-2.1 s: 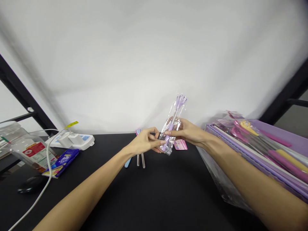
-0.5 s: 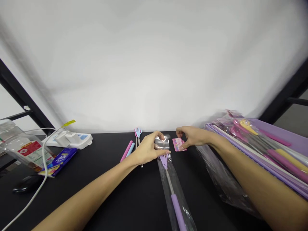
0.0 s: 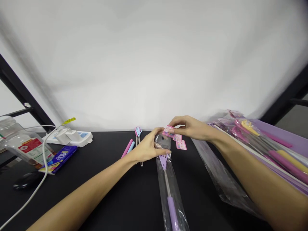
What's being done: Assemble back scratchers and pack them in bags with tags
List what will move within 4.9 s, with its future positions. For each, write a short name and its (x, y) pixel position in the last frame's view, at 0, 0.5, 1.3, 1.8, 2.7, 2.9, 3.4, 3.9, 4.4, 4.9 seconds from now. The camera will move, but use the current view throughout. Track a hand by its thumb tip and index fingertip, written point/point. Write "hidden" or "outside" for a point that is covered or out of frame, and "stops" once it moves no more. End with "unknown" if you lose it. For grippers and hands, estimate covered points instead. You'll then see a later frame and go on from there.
purple back scratcher in clear bag: (168, 189) (168, 188) (166, 186) (166, 186) (176, 156) (187, 149) (284, 142) hidden hidden hidden
pink paper tag: (169, 132) (166, 129) (164, 138) (163, 139) (144, 122) (151, 119) (242, 105) (245, 111) hidden hidden
left hand: (172, 152)/(168, 130) (172, 152)/(164, 125) (174, 151)/(164, 127) (173, 151)/(164, 129) (155, 124)/(144, 119) (160, 119)/(149, 115) (244, 155)/(239, 153) (260, 158)/(257, 158) (219, 138)/(219, 142) (155, 136)/(154, 138)
right hand: (169, 132)/(167, 133) (167, 130)/(163, 128) (165, 134)/(164, 132) (166, 132)/(166, 135) (167, 152)/(170, 142) (179, 146)/(181, 141) (268, 135)/(268, 129) (280, 149)/(281, 150) (229, 126)/(234, 132) (180, 131)/(178, 132)

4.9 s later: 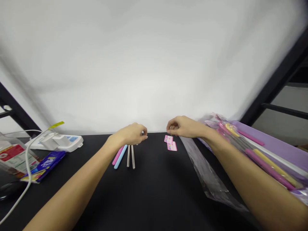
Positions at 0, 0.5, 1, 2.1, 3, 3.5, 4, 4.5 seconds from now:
blue scratcher claw with telescopic metal shaft: (132, 152) (132, 152) (139, 152) (146, 156) (159, 146) (161, 123) (165, 125) (168, 124)
light blue handle grip: (121, 157) (121, 157) (136, 161) (142, 162) (143, 164) (144, 157) (141, 145) (136, 135)
pink scratcher claw with metal shaft: (128, 152) (128, 152) (136, 144) (136, 154) stops
pink handle grip: (118, 155) (118, 155) (132, 158) (130, 156) (128, 158) stops
left hand: (147, 138)/(146, 140) (130, 147)/(128, 144) (143, 150)/(140, 147) (132, 154)/(137, 149) (148, 159)/(145, 152) (153, 154)/(155, 154) (146, 149)/(143, 149) (143, 139)/(140, 139)
right hand: (170, 133)/(168, 134) (161, 142)/(161, 142) (163, 141)/(163, 141) (158, 146)/(161, 143) (156, 143)/(156, 136) (160, 119)/(162, 121) (164, 123)/(166, 124) (166, 125)/(171, 124)

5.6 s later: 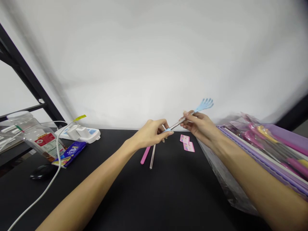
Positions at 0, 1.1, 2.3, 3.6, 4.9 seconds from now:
blue scratcher claw with telescopic metal shaft: (191, 115) (187, 123) (184, 133) (178, 127) (133, 124)
light blue handle grip: (166, 131) (182, 148) hidden (121, 117) (28, 109)
left hand: (174, 133)/(169, 133) (168, 133)/(167, 136) unknown
right hand: (183, 111)/(186, 118) (177, 112)/(192, 125) (179, 139)/(185, 144) (181, 130)/(195, 134) (174, 133)/(192, 135)

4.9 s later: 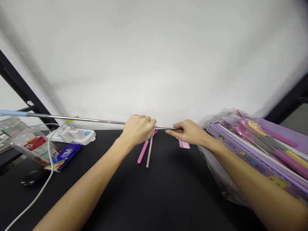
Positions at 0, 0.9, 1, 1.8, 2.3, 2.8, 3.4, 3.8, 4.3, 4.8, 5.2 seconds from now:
blue scratcher claw with telescopic metal shaft: (128, 124) (137, 122) (145, 122) (169, 126) (182, 132) (172, 131) (174, 130) (170, 126) (155, 121) (139, 118) (133, 117)
light blue handle grip: (11, 113) (46, 109) (63, 110) (125, 121) (157, 131) (147, 129) (150, 127) (122, 118) (83, 110) (52, 104) (38, 103)
left hand: (145, 123)/(144, 124) (144, 120)/(144, 124) (137, 116)/(136, 119) (145, 125)/(144, 125) (155, 133)/(152, 135) (151, 130)/(147, 130) (153, 129)/(156, 128) (145, 124)/(144, 124) (136, 116)/(133, 118) (135, 116)/(133, 118) (144, 119)/(142, 121)
right hand: (169, 131)/(186, 133) (176, 130)/(187, 132) (179, 129)/(191, 131) (171, 129)/(180, 131) (167, 133)/(173, 138) (169, 131)/(177, 135) (166, 131)/(174, 137) (171, 126)/(182, 135) (176, 123)/(187, 135) (177, 127)/(184, 133) (175, 126)/(182, 133)

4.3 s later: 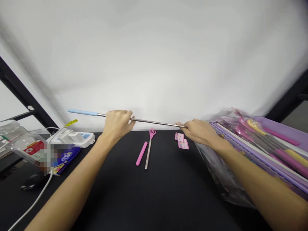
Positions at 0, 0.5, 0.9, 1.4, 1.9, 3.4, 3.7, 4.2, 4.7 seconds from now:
blue scratcher claw with telescopic metal shaft: (154, 123) (138, 119) (132, 119) (140, 122) (158, 125) (175, 131) (177, 129) (181, 132) (181, 139)
light blue handle grip: (83, 112) (51, 108) (38, 107) (56, 117) (95, 120) (148, 129) (151, 131) (158, 135) (159, 138)
left hand: (135, 118)/(132, 120) (134, 118)/(132, 120) (143, 121)/(141, 123) (133, 122)/(133, 121) (137, 124)/(137, 123) (151, 132)/(148, 132) (153, 134)/(149, 134) (163, 137)/(161, 137) (163, 140)/(164, 140)
right hand: (176, 124)/(187, 136) (177, 128)/(184, 134) (175, 127)/(181, 134) (183, 127)/(186, 133) (181, 128)/(185, 134) (173, 134)/(172, 134) (172, 132)/(177, 136) (192, 133)/(204, 135) (198, 147)/(212, 142)

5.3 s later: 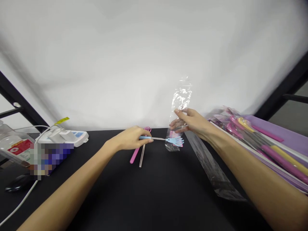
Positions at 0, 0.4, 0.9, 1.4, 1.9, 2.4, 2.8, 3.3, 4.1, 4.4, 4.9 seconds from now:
blue scratcher claw with telescopic metal shaft: (166, 140) (162, 136) (159, 134) (159, 126) (161, 121) (167, 118) (175, 113) (183, 111) (182, 103) (181, 102) (174, 106)
light blue handle grip: (143, 137) (139, 134) (137, 132) (140, 130) (145, 131) (149, 131) (156, 128) (158, 130) (167, 126) (170, 126) (164, 136)
clear plastic sleeve bag: (180, 114) (167, 119) (171, 114) (174, 118) (173, 116) (169, 117) (171, 115) (182, 109) (176, 112) (174, 115) (168, 120)
left hand: (153, 140)/(150, 142) (147, 137)/(144, 140) (145, 135)/(143, 138) (145, 132)/(143, 131) (151, 131)/(149, 133) (156, 131)/(157, 123) (159, 131)/(156, 134) (159, 137)/(160, 129) (166, 139)/(161, 141) (162, 146)/(164, 134) (164, 139)/(155, 132)
right hand: (171, 112)/(174, 116) (171, 122)/(173, 120) (173, 112)/(176, 118) (172, 113)/(175, 116) (170, 115)/(170, 118) (165, 118)/(164, 123) (164, 119)/(162, 125) (165, 122)/(163, 124) (166, 118)/(164, 122) (166, 119)/(166, 123) (161, 136)/(159, 132)

